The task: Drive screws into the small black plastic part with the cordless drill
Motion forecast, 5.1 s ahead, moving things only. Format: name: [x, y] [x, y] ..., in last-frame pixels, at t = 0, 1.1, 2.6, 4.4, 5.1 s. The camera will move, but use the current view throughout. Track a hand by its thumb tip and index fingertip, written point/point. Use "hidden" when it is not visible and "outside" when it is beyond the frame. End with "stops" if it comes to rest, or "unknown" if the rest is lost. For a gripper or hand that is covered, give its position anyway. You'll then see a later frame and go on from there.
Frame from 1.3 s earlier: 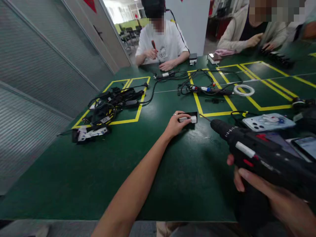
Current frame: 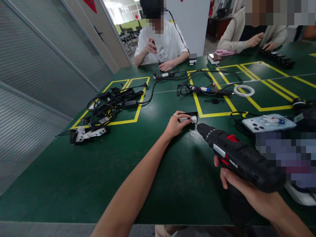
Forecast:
black and red cordless drill: [238, 161] [235, 158] [230, 153] [220, 142] [221, 141]
left hand: [191, 121]/[191, 118] [191, 122]/[192, 118] [187, 122]/[190, 117] [187, 115]/[189, 110] [187, 115]/[189, 110]
right hand: [222, 167]/[216, 165] [216, 168]/[217, 169] [218, 165]/[215, 159] [207, 150]/[203, 139] [208, 150]/[203, 141]

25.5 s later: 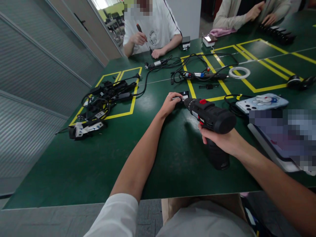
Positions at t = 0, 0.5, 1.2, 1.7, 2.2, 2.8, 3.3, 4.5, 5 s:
black and red cordless drill: [212, 121] [213, 121] [212, 122] [222, 123] [219, 123] [219, 122] [216, 123] [212, 126] [212, 125]
right hand: [200, 133]/[199, 133] [200, 133]/[200, 134] [200, 133]/[200, 135] [207, 132]/[205, 132] [205, 132]/[204, 132] [204, 131]/[204, 130] [201, 132]/[201, 134] [200, 135]/[200, 133] [200, 136]/[201, 136]

